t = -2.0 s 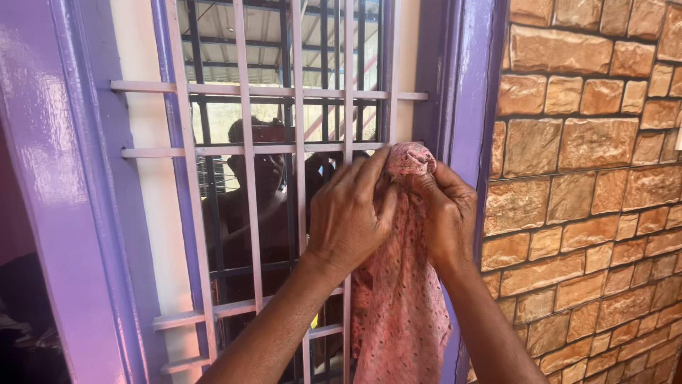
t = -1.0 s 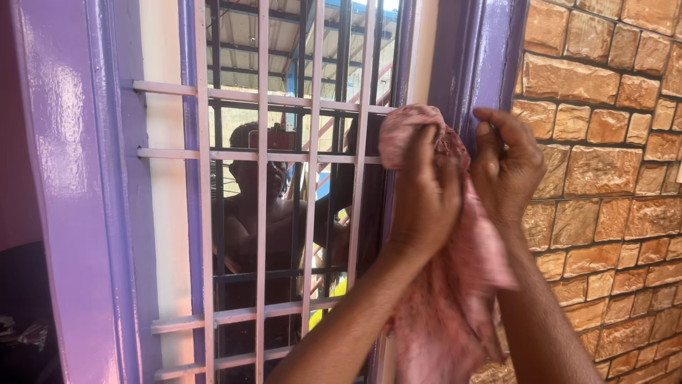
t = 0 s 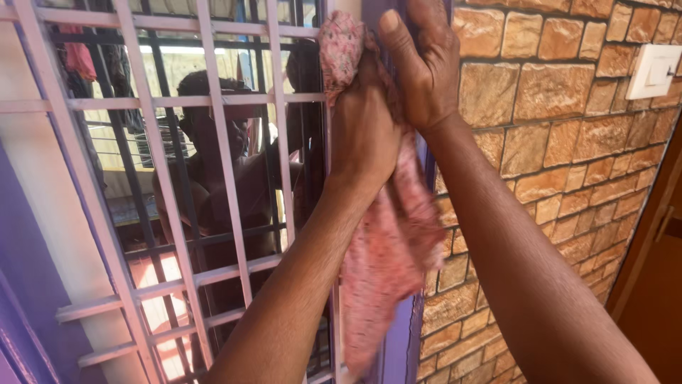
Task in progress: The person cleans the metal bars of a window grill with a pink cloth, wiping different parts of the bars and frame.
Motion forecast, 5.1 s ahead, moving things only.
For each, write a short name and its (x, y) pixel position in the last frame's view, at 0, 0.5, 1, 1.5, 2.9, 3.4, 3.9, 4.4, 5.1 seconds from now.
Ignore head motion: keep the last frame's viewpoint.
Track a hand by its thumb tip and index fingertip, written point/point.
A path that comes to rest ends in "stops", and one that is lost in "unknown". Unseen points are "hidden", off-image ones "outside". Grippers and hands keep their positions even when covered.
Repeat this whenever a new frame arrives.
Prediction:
pink patterned cloth: (389, 219) (390, 211) (383, 202) (395, 223) (407, 238) (407, 267) (379, 216) (391, 181) (391, 176)
left hand: (395, 81)/(374, 66) (398, 88)/(396, 101) (383, 61)/(384, 53) (376, 160)/(380, 142) (384, 137)/(371, 103) (371, 156)/(363, 130) (375, 175)/(372, 160) (393, 146)/(382, 127) (383, 93)/(371, 73)
right hand: (389, 24)/outside (422, 26)/outside (408, 38)/outside (421, 20)/outside (417, 48)/outside (414, 57)/(407, 7) (408, 42)/(389, 30) (426, 40)/(420, 9) (435, 37)/(428, 2)

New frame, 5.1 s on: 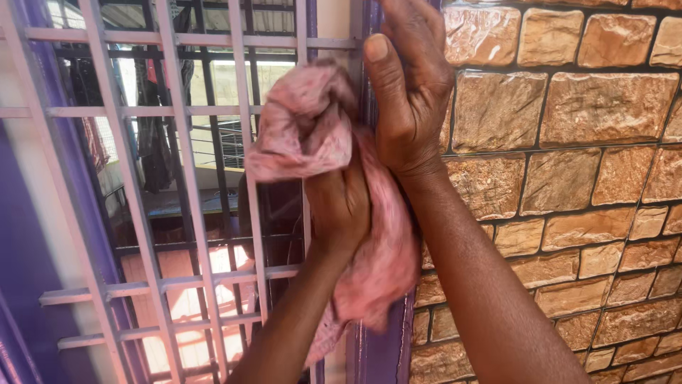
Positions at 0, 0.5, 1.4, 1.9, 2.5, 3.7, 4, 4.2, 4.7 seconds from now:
pink patterned cloth: (362, 197) (343, 270) (328, 222) (292, 109) (286, 124) (339, 144) (335, 72) (334, 251) (326, 100)
left hand: (351, 105)/(343, 82) (350, 122)/(342, 100) (185, 14)/outside (256, 33)/outside outside (323, 102)/(320, 38) (326, 99)/(314, 53) (314, 101)/(320, 59) (324, 90)/outside
right hand: (372, 44)/outside (342, 56)/outside (325, 213)/(360, 153) (278, 115)/outside (303, 81)/outside (317, 113)/(382, 26) (328, 86)/outside (313, 172)/(371, 88) (313, 104)/outside

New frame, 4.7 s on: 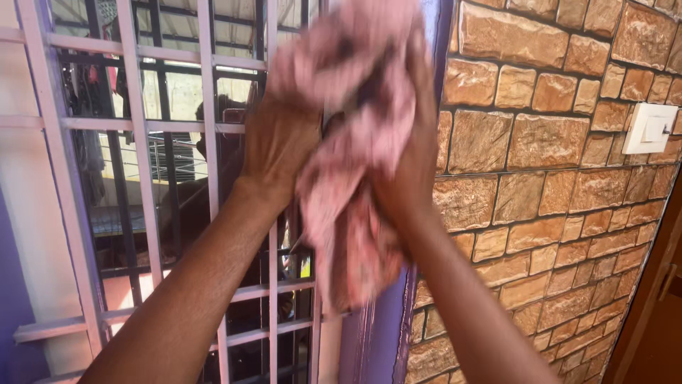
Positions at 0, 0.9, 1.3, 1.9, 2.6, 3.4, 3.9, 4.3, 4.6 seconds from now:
pink patterned cloth: (357, 144) (352, 217) (350, 115) (357, 79) (358, 105) (359, 160) (363, 146) (373, 203) (360, 149)
left hand: (342, 135)/(319, 62) (330, 114)/(329, 73) (319, 153)/(324, 80) (308, 114)/(307, 63) (327, 107)/(314, 64) (338, 109)/(317, 66) (339, 116)/(330, 90) (332, 119)/(335, 82) (336, 114)/(336, 85)
right hand: (348, 146)/(412, 78) (359, 172)/(370, 123) (366, 86)/(386, 29) (352, 48)/outside (336, 68)/(388, 0) (351, 92)/(394, 43) (377, 87)/(415, 48) (400, 141)/(429, 102) (386, 112)/(407, 79)

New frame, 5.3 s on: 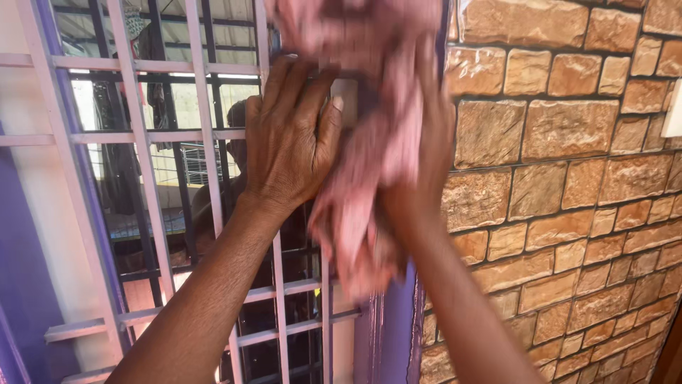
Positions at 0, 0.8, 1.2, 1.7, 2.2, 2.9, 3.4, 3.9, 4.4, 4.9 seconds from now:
pink patterned cloth: (373, 139) (349, 151) (349, 114) (311, 109) (272, 127) (284, 177) (279, 162) (229, 158) (232, 225) (207, 210)
left hand: (336, 103)/(330, 70) (338, 112)/(322, 80) (348, 169)/(316, 82) (320, 102)/(290, 24) (310, 117)/(278, 52) (271, 167)/(265, 114) (259, 126)/(258, 75) (200, 111)/(164, 24) (213, 187)/(207, 143) (112, 25)/outside
right hand: (384, 129)/(420, 70) (384, 109)/(371, 64) (368, 72)/(393, 25) (324, 72)/(345, 15) (299, 115)/(298, 63) (316, 159)/(295, 112) (316, 128)/(300, 77) (243, 51)/outside (261, 165)/(234, 128) (158, 154)/(160, 78)

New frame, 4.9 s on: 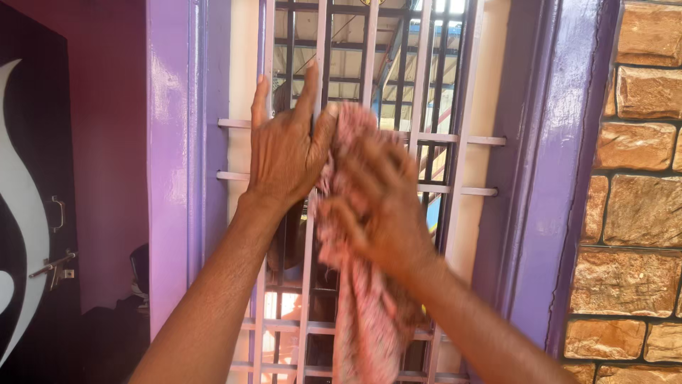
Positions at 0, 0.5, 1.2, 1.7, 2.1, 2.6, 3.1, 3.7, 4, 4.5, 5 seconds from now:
pink patterned cloth: (360, 245) (336, 183) (335, 215) (311, 200) (319, 243) (310, 274) (270, 249) (216, 236) (225, 246) (229, 233) (229, 239)
left hand: (327, 114)/(308, 67) (286, 161)/(293, 114) (268, 139)/(270, 102) (253, 134)/(259, 103) (256, 139)/(265, 107) (243, 104)/(258, 130) (225, 117)/(235, 93) (189, 108)/(210, 81) (187, 93)/(218, 69) (176, 97)/(217, 81) (178, 100)/(206, 66)
right hand: (335, 199)/(351, 148) (359, 113)/(347, 97) (347, 165)/(328, 148) (293, 150)/(301, 97) (322, 199)/(289, 178) (294, 230)/(283, 213) (286, 208)/(265, 173) (222, 201)/(235, 169) (230, 192)/(256, 159) (223, 173)/(266, 132) (223, 194)/(261, 125)

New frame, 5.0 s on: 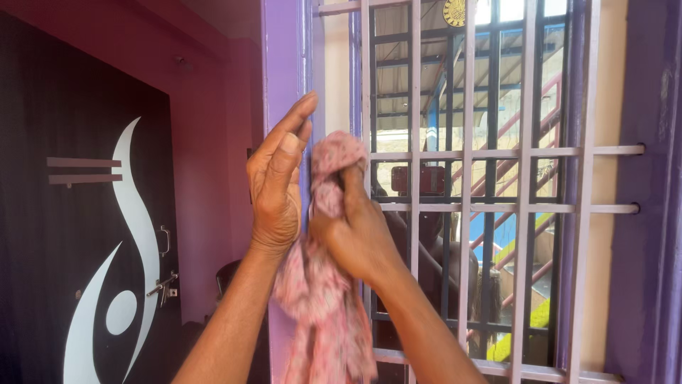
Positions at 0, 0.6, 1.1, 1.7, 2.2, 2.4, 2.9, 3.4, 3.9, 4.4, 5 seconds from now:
pink patterned cloth: (325, 267) (331, 280) (329, 299) (331, 299) (329, 296) (318, 319) (303, 335) (296, 233) (288, 256) (300, 297) (303, 280)
left hand: (286, 138)/(304, 103) (309, 138)/(313, 105) (314, 153)/(328, 121) (298, 159)/(314, 131) (300, 161)/(318, 133) (300, 162)/(319, 138) (264, 146)/(289, 119) (196, 186)/(206, 149) (210, 199)/(213, 160) (243, 193)/(250, 151) (254, 205)/(250, 155)
right hand: (319, 223)/(348, 152) (327, 229)/(343, 145) (330, 234)/(339, 162) (323, 200)/(337, 154) (325, 202)/(325, 171) (322, 243)/(316, 210) (309, 289)/(308, 275) (266, 158)/(263, 131) (271, 203)/(268, 185) (291, 254)/(292, 231) (283, 187)/(298, 179)

